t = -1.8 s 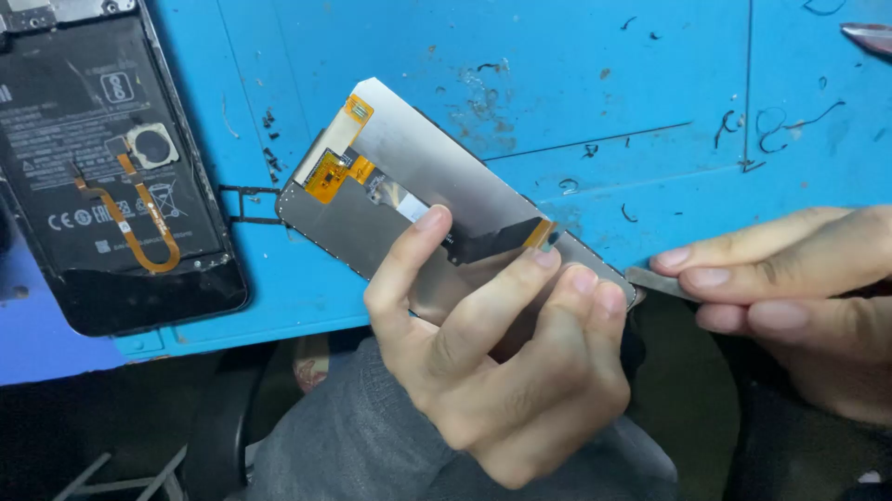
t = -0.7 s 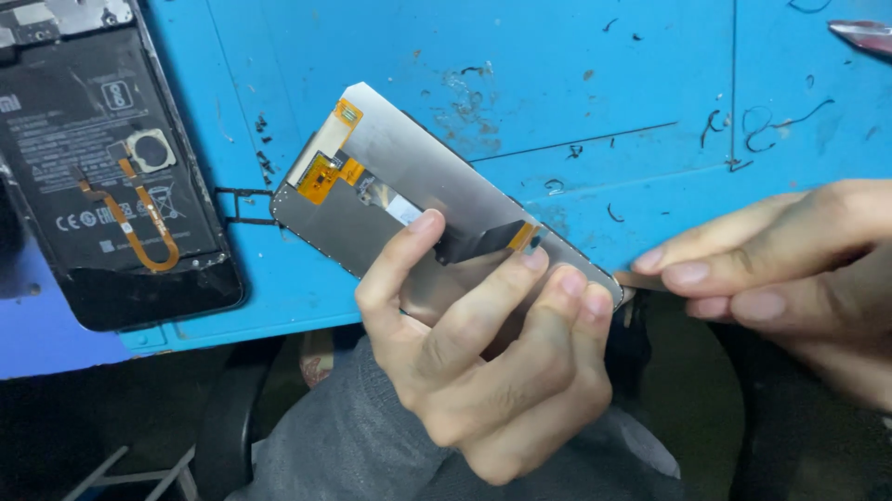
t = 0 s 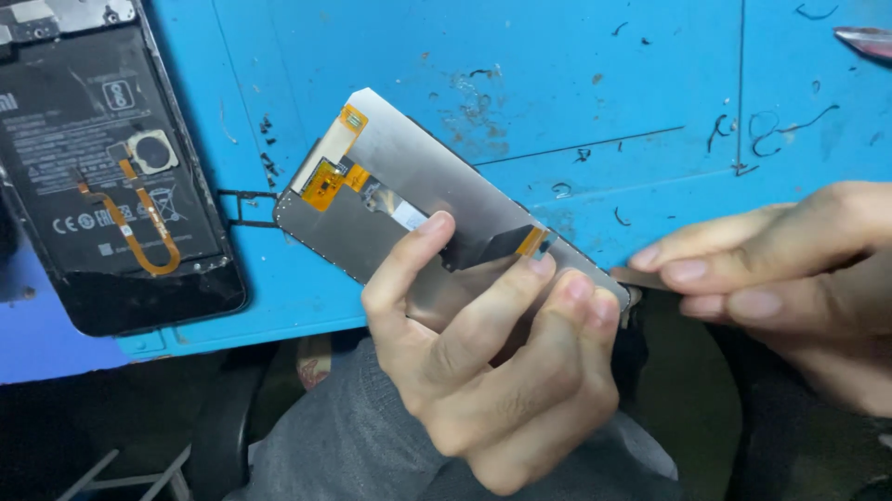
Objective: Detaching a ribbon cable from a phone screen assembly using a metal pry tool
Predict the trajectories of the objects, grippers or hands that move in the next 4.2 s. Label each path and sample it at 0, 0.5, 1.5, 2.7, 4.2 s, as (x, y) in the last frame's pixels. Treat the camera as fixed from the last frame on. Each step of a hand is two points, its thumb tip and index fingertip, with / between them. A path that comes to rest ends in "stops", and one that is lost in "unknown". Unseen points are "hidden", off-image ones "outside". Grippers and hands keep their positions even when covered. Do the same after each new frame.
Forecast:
left hand: (590, 296)/(594, 349) (594, 290)/(595, 339) (598, 305)/(606, 328) (602, 300)/(609, 330) (599, 315)/(615, 330)
right hand: (723, 295)/(685, 287) (737, 303)/(708, 286) unknown

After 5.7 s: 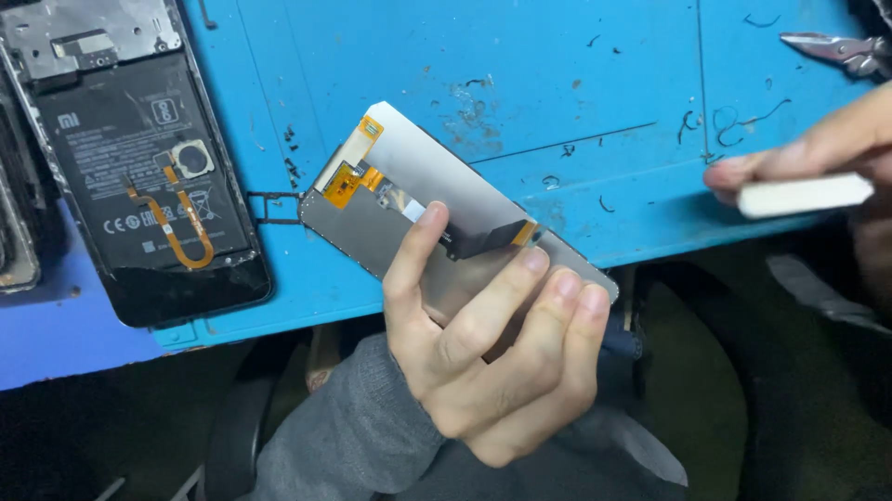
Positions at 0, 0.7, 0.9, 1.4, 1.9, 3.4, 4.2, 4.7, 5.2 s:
phone screen assembly with ribbon cable: (457, 232) (460, 222) (467, 219) (447, 229) (447, 230) (464, 267) stops
metal pry tool: (822, 193) (706, 210) (667, 235) (796, 73) (644, 200) (713, 265) (651, 299) (637, 293) (657, 299)
left hand: (583, 304)/(600, 306) (637, 324)/(660, 335) (647, 344)/(662, 332) (636, 327)/(643, 337) (638, 311)/(648, 327) (559, 290)/(573, 309) (551, 302)/(561, 345) (543, 302)/(548, 357) (536, 294)/(545, 328)
right hand: (847, 241)/(747, 185) (654, 282)/(654, 279) (662, 276)/(677, 287) (771, 151)/(780, 124) (639, 260)/(658, 282) (760, 264)/(779, 260) (723, 312)/(687, 296) (716, 320)/(686, 293) (720, 303)/(678, 289)

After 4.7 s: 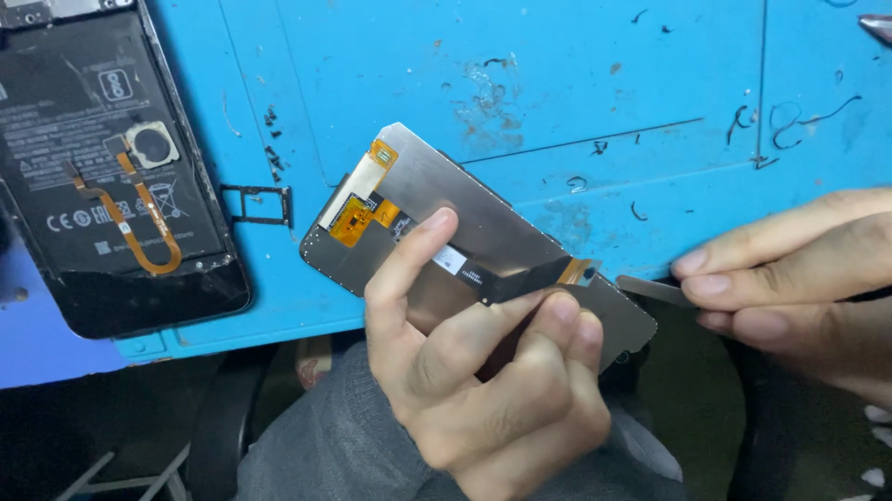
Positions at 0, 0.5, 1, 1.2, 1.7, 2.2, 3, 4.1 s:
metal pry tool: (666, 294) (685, 300) (668, 299) (659, 293) (658, 294) (649, 282) (646, 278) (637, 279)
left hand: (576, 311)/(575, 374) (565, 299)/(572, 338) (565, 294)/(569, 344) (557, 299)/(564, 350) (563, 296)/(568, 351) (559, 304)/(569, 372) (563, 309)/(573, 373) (580, 324)/(591, 372)
right hand: (757, 328)/(726, 297) (761, 308)/(711, 290) (749, 333)/(710, 295) (753, 335)/(714, 293) (752, 347)/(737, 316) (742, 333)/(724, 300) (732, 332)/(714, 304) (720, 342)/(699, 327)

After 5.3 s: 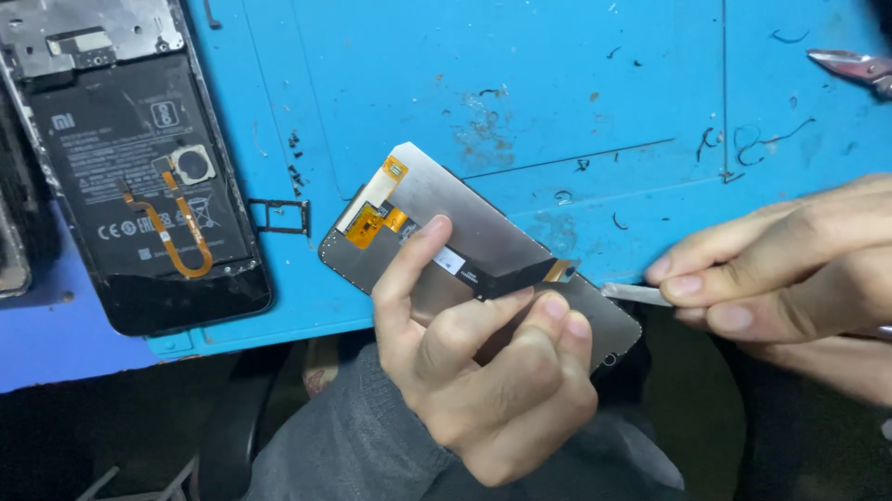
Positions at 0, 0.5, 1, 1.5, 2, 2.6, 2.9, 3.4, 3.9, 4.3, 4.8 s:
phone screen assembly with ribbon cable: (478, 269) (477, 272) (475, 273) (475, 271) (472, 271) (470, 270) (474, 269) (469, 268) (475, 267) (479, 290) (494, 330)
metal pry tool: (647, 295) (648, 298) (638, 290) (638, 287) (634, 284) (613, 271) (616, 275) (622, 277) (630, 282) (696, 266) (830, 232)
left hand: (559, 311)/(576, 354) (552, 312)/(572, 357) (557, 316)/(572, 360) (551, 319)/(563, 364) (548, 321)/(564, 361) (556, 316)/(565, 364) (552, 316)/(564, 364) (547, 318)/(562, 365) (553, 316)/(565, 364) (554, 360)/(585, 373) (616, 481)/(648, 484)
right hand: (706, 338)/(675, 311) (706, 335)/(673, 311) (697, 329)/(675, 309) (707, 323)/(682, 301) (688, 312)/(679, 308) (683, 319)/(672, 314) (685, 321)/(676, 315) (700, 325)/(686, 317) (701, 337)/(688, 313) outside/(841, 170) (715, 322)/(683, 326)

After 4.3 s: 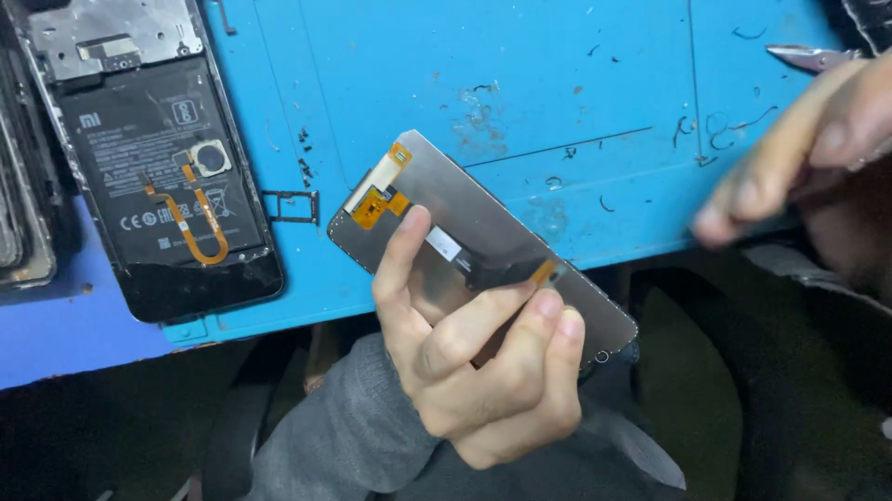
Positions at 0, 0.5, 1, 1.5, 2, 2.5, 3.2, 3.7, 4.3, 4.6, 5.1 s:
phone screen assembly with ribbon cable: (479, 262) (495, 280) (509, 282) (499, 238) (502, 222) (498, 227) (500, 221) (505, 221) (504, 247) (491, 254) (484, 239)
metal pry tool: (677, 240) (789, 197) (762, 259) (684, 247) (655, 241) (725, 186) (716, 223) (657, 241) (840, 65) (865, 199) (655, 260)
left hand: (550, 318)/(579, 334) (605, 396)/(637, 416) (638, 406)/(648, 411) (622, 335)/(600, 370) (622, 319)/(599, 354) (614, 311)/(594, 357) (602, 316)/(599, 345) (608, 318)/(585, 348) (593, 315)/(586, 340) (567, 306)/(586, 317) (577, 288)/(581, 290)
right hand: (859, 178)/(802, 149) (694, 284)/(667, 292) (672, 314)/(686, 335) (664, 291)/(667, 295) (667, 258)/(688, 280) (711, 238)/(725, 265) (642, 266)/(641, 265) (642, 258)/(650, 270) (782, 142)/(739, 161) (891, 241)/(758, 208) (709, 274)/(717, 274)

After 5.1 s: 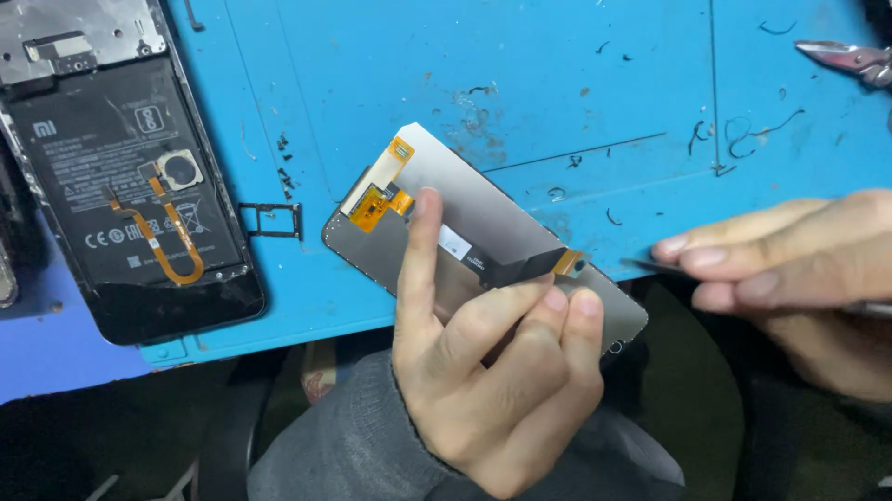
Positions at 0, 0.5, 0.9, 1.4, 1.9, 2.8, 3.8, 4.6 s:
metal pry tool: (666, 270) (652, 286) (653, 286) (655, 285) (651, 284) (632, 278) (652, 281) (653, 291)
left hand: (584, 311)/(588, 312) (586, 298)/(584, 318) (577, 303)/(574, 328) (584, 300)/(574, 332) (583, 303)/(578, 332) (587, 305)/(580, 333) (587, 294)/(590, 327) (590, 293)/(594, 319)
right hand: (725, 286)/(734, 288) (697, 317)/(726, 293) (710, 305)/(740, 286) (706, 304)/(730, 283) (689, 287)/(680, 283) (702, 316)/(697, 287) (719, 334)/(674, 280) (700, 331)/(680, 300)

